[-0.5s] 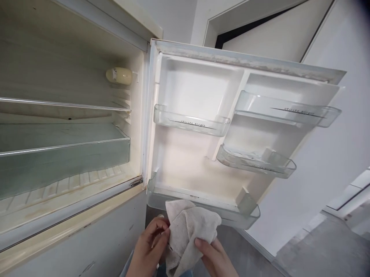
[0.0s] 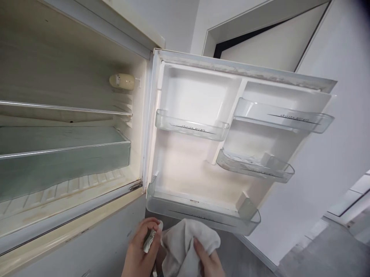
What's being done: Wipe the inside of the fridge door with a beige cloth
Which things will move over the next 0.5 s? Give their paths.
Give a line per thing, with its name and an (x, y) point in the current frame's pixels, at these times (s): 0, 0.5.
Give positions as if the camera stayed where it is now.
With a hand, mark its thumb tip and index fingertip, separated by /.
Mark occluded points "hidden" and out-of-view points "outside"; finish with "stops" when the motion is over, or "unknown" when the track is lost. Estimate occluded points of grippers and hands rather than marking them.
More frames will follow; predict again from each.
beige cloth: (187, 246) (180, 185)
left hand: (156, 230)/(157, 229) (161, 212)/(168, 199)
right hand: (200, 236)/(197, 228) (169, 160)/(165, 158)

